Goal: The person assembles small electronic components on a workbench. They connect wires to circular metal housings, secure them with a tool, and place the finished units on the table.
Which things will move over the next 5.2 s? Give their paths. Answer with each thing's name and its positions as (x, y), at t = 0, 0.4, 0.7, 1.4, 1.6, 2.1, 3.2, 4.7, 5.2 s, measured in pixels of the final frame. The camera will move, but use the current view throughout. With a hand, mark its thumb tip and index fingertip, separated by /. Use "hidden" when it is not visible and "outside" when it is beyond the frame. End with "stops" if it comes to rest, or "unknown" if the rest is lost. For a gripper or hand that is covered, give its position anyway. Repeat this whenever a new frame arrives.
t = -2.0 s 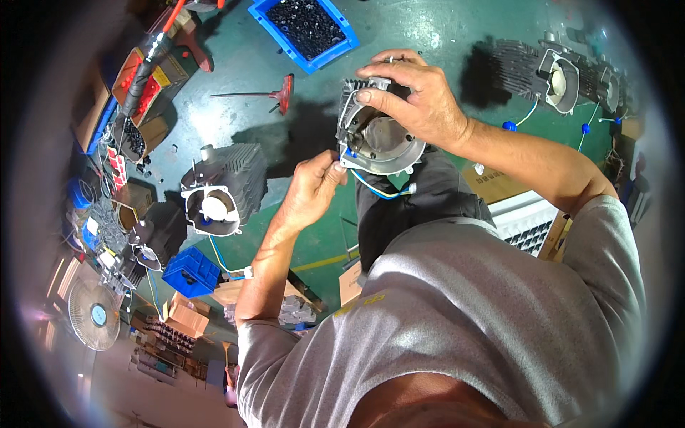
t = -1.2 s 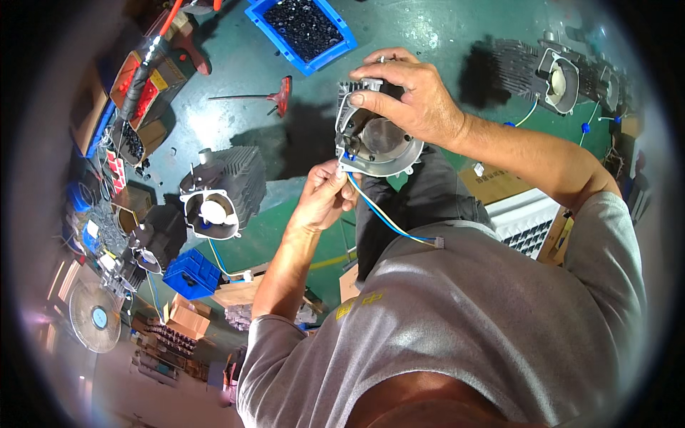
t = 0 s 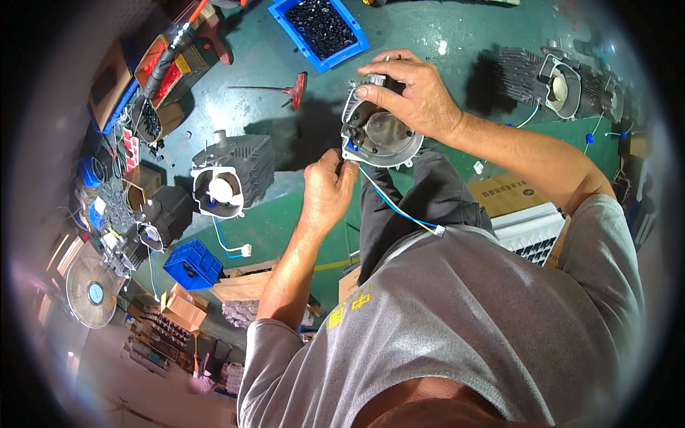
left hand: (354, 161)/(348, 167) (351, 158)/(361, 166) (362, 162)/(361, 168) (351, 160)/(360, 173) (347, 161)/(359, 175) (345, 159)/(365, 170) (344, 156)/(355, 174) (360, 165)/(356, 169) (353, 158)/(357, 164)

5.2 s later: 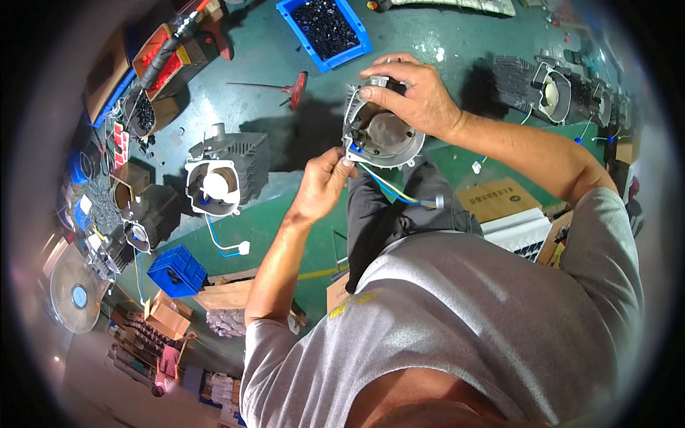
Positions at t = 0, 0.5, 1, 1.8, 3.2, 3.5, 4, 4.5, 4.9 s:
finned metal housing with wires: (538, 88) (538, 88) (538, 88) (538, 88) (538, 88) (538, 88) (538, 88) (539, 84) (557, 96)
left hand: (354, 157)/(356, 164) (342, 156)/(354, 171) (353, 161)/(359, 167) (342, 156)/(351, 169) (489, 127)/(482, 130) (504, 125)/(501, 130) (493, 104)/(488, 101) (496, 96)/(488, 92) (499, 103)/(489, 98)
right hand: (366, 97)/(367, 76) (365, 97)/(362, 77) (361, 98)/(362, 77) (362, 97)/(361, 75) (489, 153)/(477, 163) (492, 148)/(487, 148) (499, 163)/(497, 155) (512, 183)/(512, 171) (550, 67)/(549, 47)

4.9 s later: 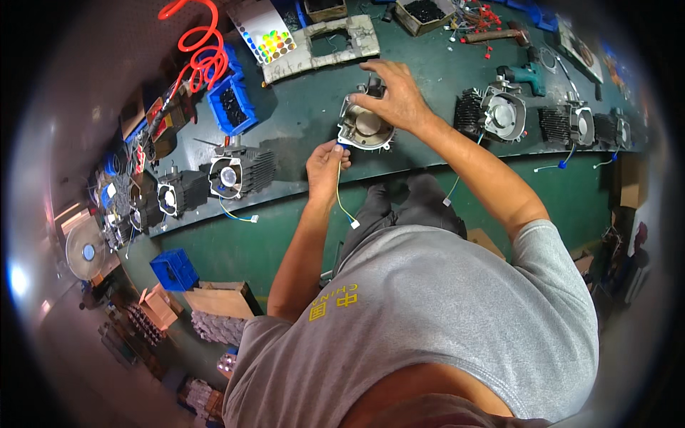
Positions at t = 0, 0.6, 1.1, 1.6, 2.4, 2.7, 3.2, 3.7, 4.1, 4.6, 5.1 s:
left hand: (340, 146)/(340, 143) (339, 151)/(343, 150) (344, 157)/(338, 150) (344, 156)/(335, 146) (341, 154)/(337, 149) (344, 154)/(341, 150) (344, 152)/(348, 149) (346, 156)/(345, 160) (349, 157)/(343, 158) (346, 155)/(353, 158) (350, 157)/(340, 162)
right hand: (359, 96)/(367, 74) (350, 105)/(351, 86) stops

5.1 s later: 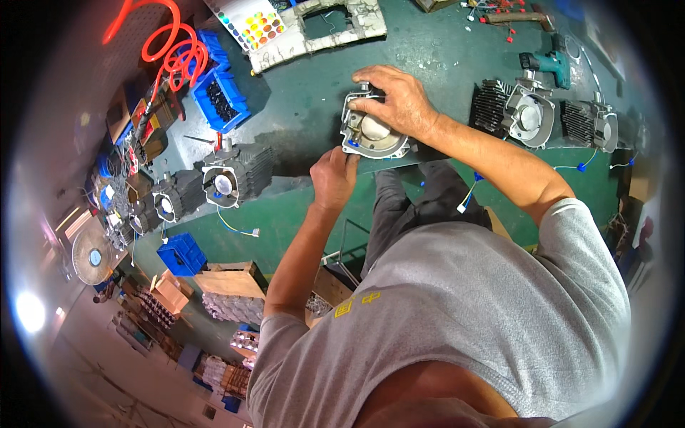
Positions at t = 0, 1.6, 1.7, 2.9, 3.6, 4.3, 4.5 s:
left hand: (358, 154)/(346, 159) (359, 170)/(369, 173) (366, 175)/(375, 177) (476, 158)/(478, 160) (473, 121)/(475, 121) (480, 130)/(477, 126) (479, 129)/(477, 126)
right hand: (356, 105)/(358, 79) (356, 104)/(347, 74) (358, 103)/(348, 70) (479, 181)/(479, 192) (501, 195)/(497, 191) (510, 89)/(509, 64) (505, 90)/(504, 67)

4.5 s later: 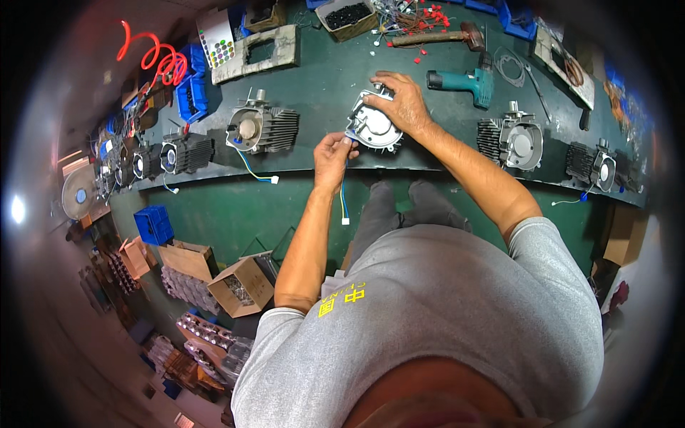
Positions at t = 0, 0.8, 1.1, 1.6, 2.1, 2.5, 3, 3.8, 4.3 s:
left hand: (348, 137)/(351, 136) (351, 144)/(348, 136) (349, 144)/(346, 139) (348, 143)/(350, 141) (350, 147)/(354, 152) (353, 147)/(343, 150) (349, 145)/(354, 149) (350, 143)/(352, 155) (350, 143)/(358, 152)

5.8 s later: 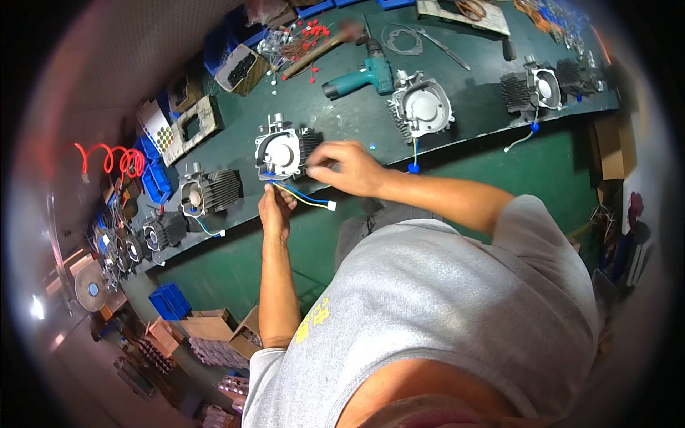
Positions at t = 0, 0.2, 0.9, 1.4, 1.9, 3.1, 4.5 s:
left hand: (271, 184)/(283, 189) (304, 199)/(311, 207) (409, 169)/(405, 168) (416, 165)/(416, 173) (407, 147)/(409, 154) (418, 143)/(408, 141) (406, 145)/(394, 137)
right hand: (316, 171)/(317, 162) (398, 164)/(405, 166) (415, 171)/(414, 176) (427, 182)/(429, 183) (433, 184)/(434, 185) (390, 90)/(384, 79) (401, 98)/(393, 82)

